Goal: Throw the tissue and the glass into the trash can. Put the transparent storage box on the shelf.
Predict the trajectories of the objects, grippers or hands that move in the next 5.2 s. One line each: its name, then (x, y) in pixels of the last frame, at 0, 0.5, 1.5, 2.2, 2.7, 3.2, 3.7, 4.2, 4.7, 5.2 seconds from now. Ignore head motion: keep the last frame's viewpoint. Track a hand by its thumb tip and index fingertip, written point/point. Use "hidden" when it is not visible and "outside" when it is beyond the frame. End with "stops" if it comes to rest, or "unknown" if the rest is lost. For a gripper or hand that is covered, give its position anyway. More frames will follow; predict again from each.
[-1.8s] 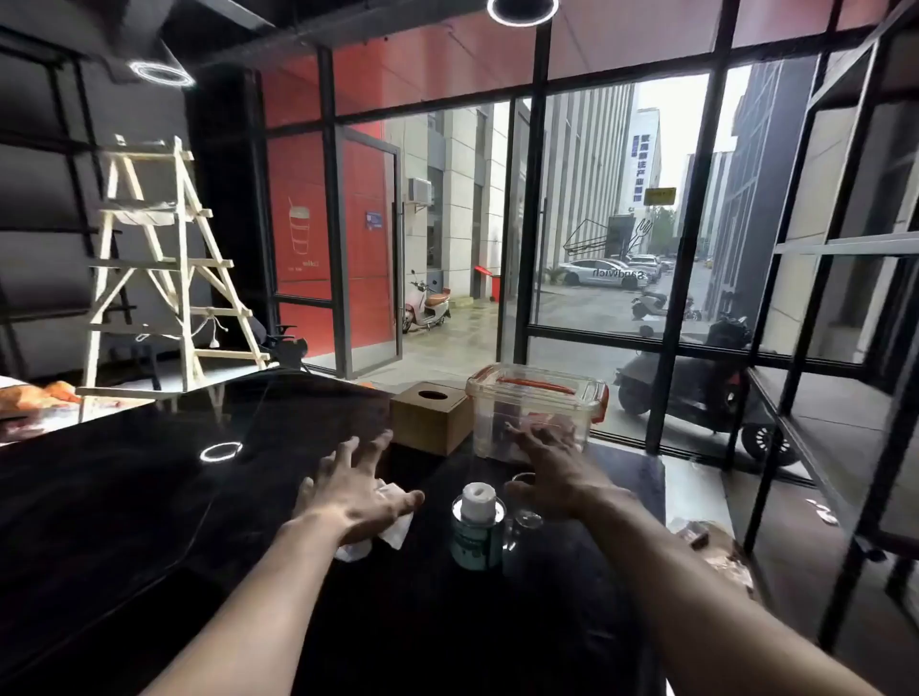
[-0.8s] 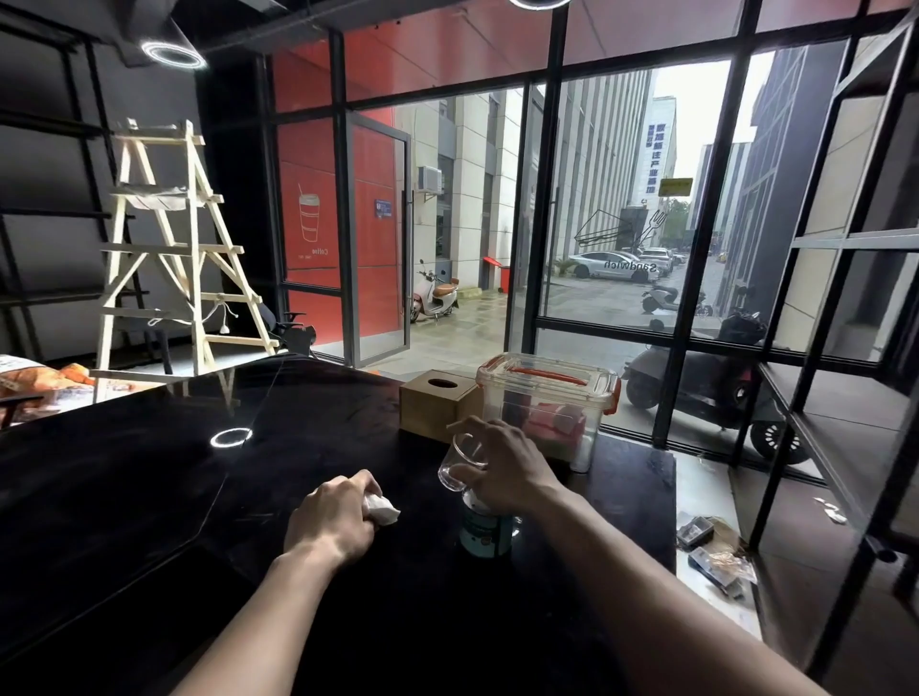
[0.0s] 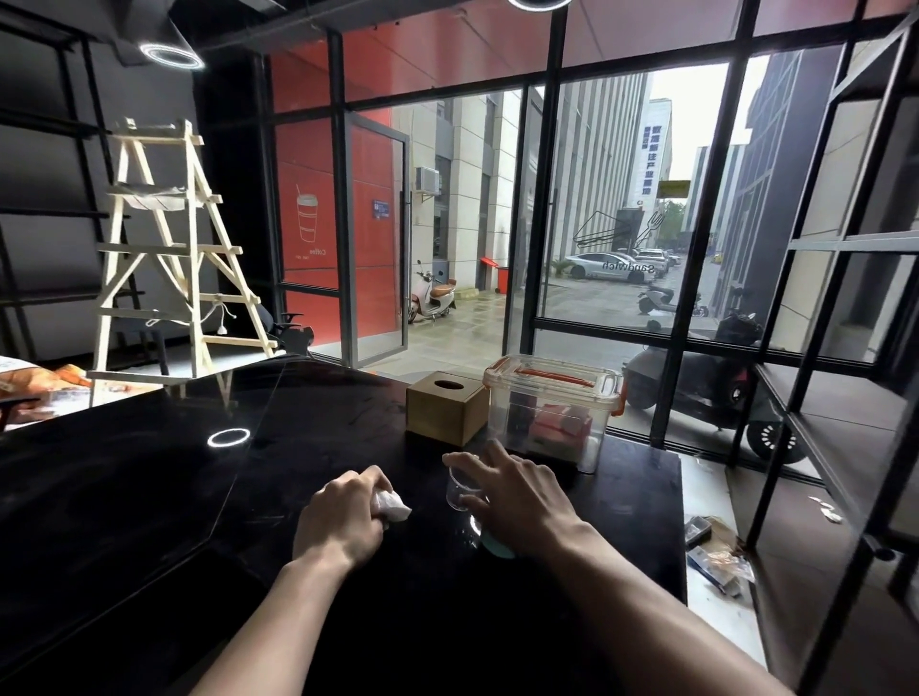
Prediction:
crumpled white tissue: (389, 507) (476, 459) (807, 629) outside outside hidden hidden hidden hidden hidden
small clear glass: (462, 489) (597, 451) (880, 627) outside outside hidden hidden hidden hidden hidden
green bottle with white top: (494, 534) (616, 502) (894, 692) outside outside hidden hidden hidden hidden hidden
left hand: (388, 516)/(391, 489) (472, 474)/(474, 440) (782, 642)/(783, 610) outside outside outside outside outside outside (810, 693)/(702, 520)
right hand: (460, 496)/(447, 453) (579, 452)/(570, 403) (867, 629)/(840, 572) outside outside outside outside outside outside (902, 667)/(875, 557)

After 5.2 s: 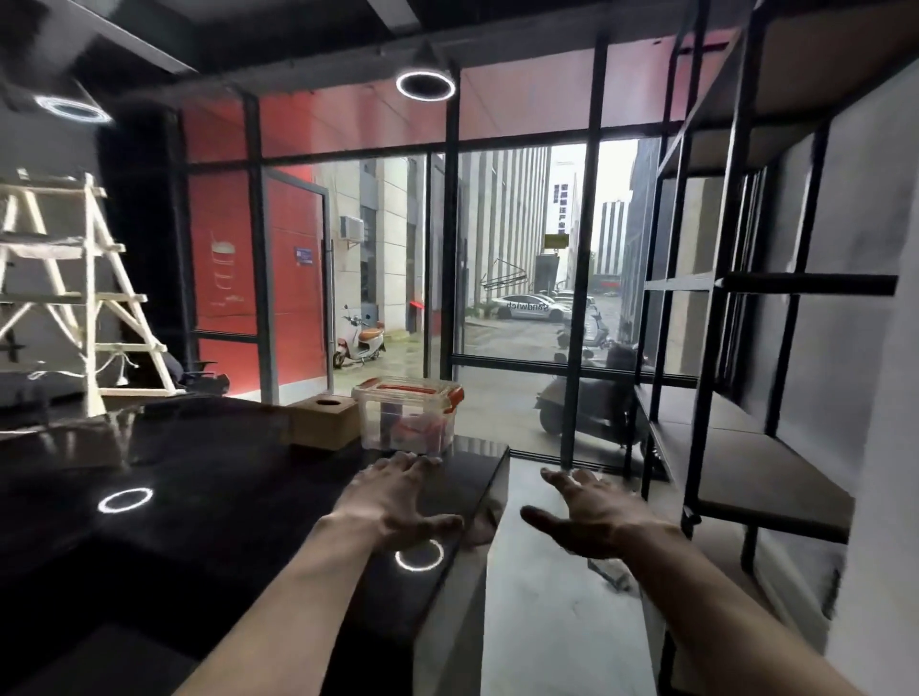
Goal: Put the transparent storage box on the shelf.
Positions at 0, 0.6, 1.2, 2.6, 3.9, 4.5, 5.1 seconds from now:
transparent storage box with orange handle: (408, 416) (408, 416) (408, 416) (499, 455) (715, 518) (661, 424) (626, 386)
left hand: (464, 522)/(440, 451) (316, 441)/(292, 399) (352, 359)/(342, 358) (457, 415)/(447, 391) (671, 482)/(646, 457) (643, 399)/(623, 393) (619, 365)/(598, 364)
right hand: (522, 509)/(543, 465) (382, 437)/(409, 401) (430, 370)/(465, 379) (549, 431)/(579, 434) (787, 501)/(808, 502) (698, 409)/(709, 410) (647, 371)/(656, 380)

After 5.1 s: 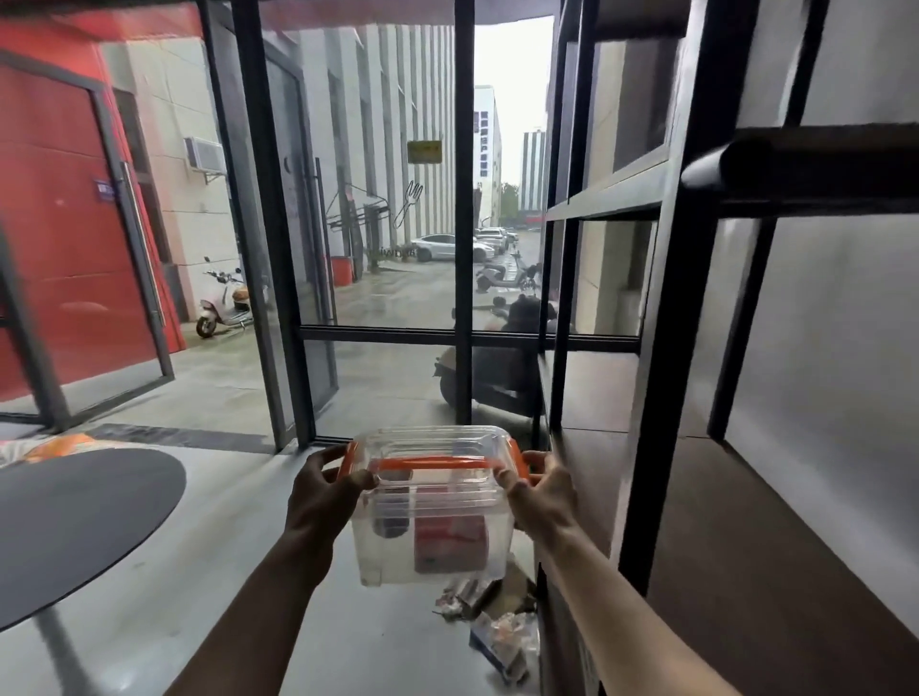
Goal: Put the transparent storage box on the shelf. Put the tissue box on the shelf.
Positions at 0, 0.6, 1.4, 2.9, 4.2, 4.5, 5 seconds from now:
transparent storage box with orange handle: (432, 502) (434, 381) (600, 415) (617, 467) stops
left hand: (380, 477)/(354, 444) (410, 360)/(398, 350) (578, 389)/(585, 378) (585, 426)/(609, 418) (254, 502)/(256, 586) (49, 534)/outside outside
right hand: (488, 458)/(522, 458) (470, 361)/(480, 364) (628, 418)/(642, 424) (590, 448)/(627, 460) (188, 509)/(98, 606) (23, 482)/outside outside

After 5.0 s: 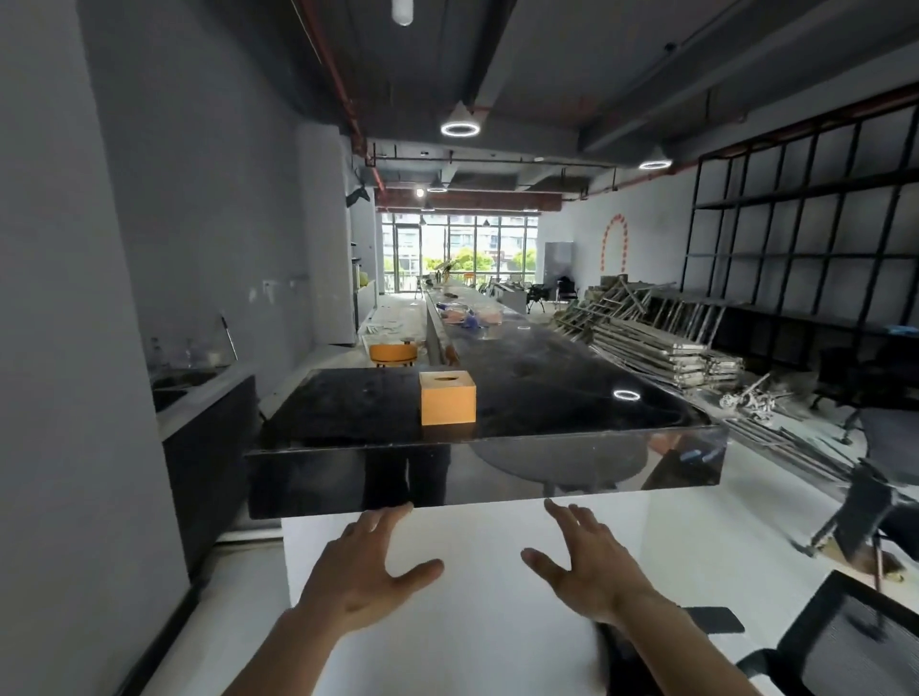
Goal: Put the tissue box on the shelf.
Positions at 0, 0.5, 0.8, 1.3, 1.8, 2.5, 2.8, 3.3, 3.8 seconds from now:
wooden tissue box: (447, 397) (447, 397) (447, 397) (448, 395) (368, 401) outside hidden hidden hidden
left hand: (441, 559)/(411, 497) (403, 392)/(383, 387) (415, 371)/(396, 372) (433, 378)/(420, 381) (352, 389)/(336, 390) unknown
right hand: (526, 548)/(549, 498) (469, 403)/(494, 394) (477, 370)/(496, 375) (462, 377)/(468, 381) (381, 384)/(387, 379) outside unknown

